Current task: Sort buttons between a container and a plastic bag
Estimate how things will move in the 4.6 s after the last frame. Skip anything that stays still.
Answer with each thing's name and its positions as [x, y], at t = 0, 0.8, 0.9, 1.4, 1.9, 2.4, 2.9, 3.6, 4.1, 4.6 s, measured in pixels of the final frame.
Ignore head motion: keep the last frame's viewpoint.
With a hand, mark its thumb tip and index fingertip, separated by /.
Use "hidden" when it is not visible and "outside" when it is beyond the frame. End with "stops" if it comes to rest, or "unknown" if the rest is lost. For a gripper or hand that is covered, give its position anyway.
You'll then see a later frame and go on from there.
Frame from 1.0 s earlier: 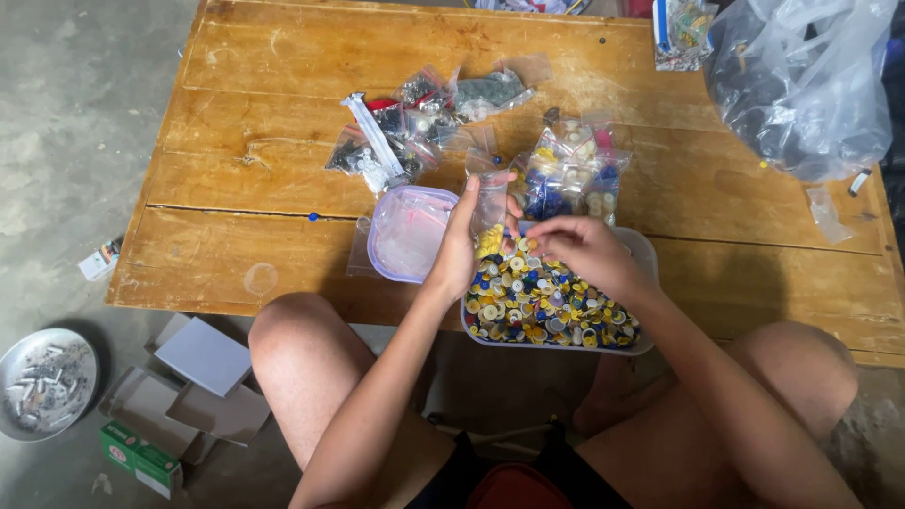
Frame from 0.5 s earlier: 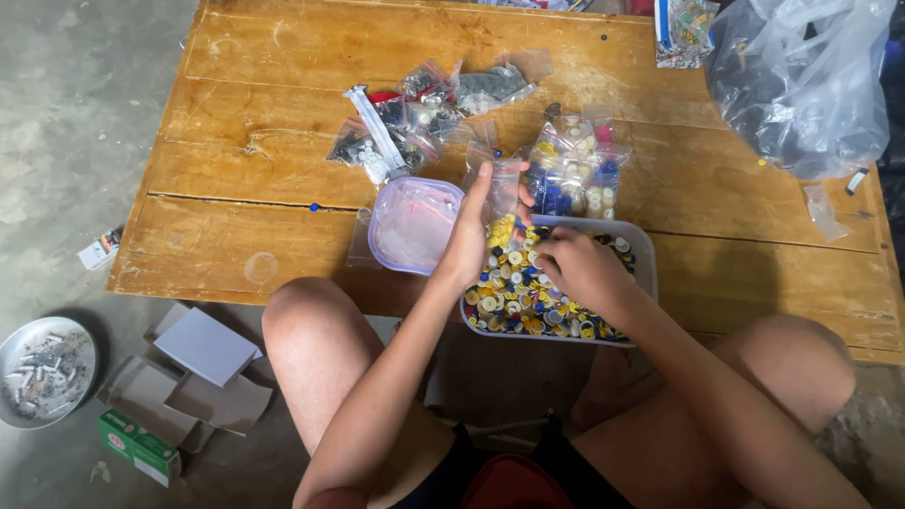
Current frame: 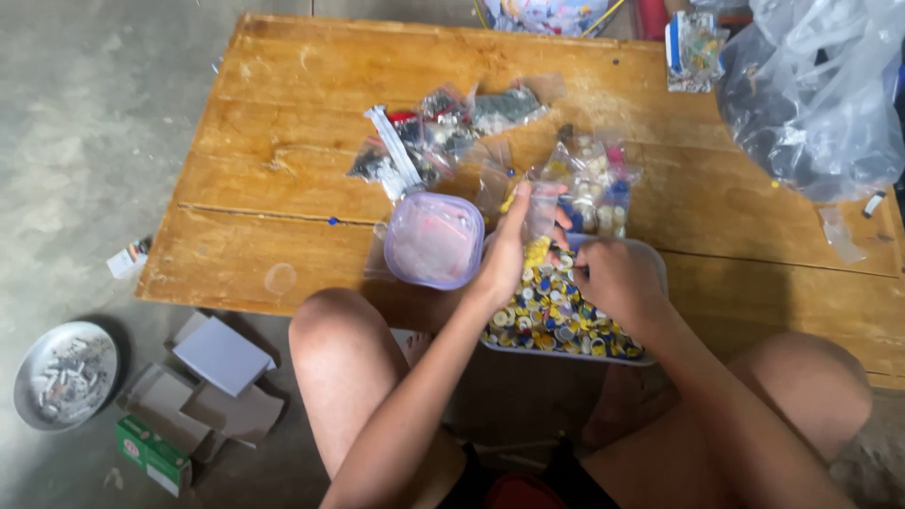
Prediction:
small clear zip bag of yellow buttons: [539, 229] [596, 211] [583, 207] [512, 216] [503, 252] [520, 269] [536, 274] [548, 279] [551, 286] [526, 268]
small yellow button: hidden hidden hidden hidden hidden hidden hidden [570, 261] [570, 280] hidden
left hand: [519, 182]/[566, 191] [570, 186]/[614, 206] [561, 183]/[601, 201] [471, 181]/[526, 175] [489, 225]/[513, 241] [522, 268]/[524, 254] [553, 275]/[534, 247] [566, 291]/[549, 256] [570, 302]/[558, 264] [541, 269]/[521, 252]
right hand: [573, 277]/[584, 272] [529, 293]/[540, 286] [545, 291]/[554, 291] [535, 289]/[528, 266] [551, 284]/[541, 275] [557, 285]/[548, 279] [566, 282]/[553, 279] [583, 261]/[561, 257] [579, 284]/[576, 274] [588, 268]/[582, 253]

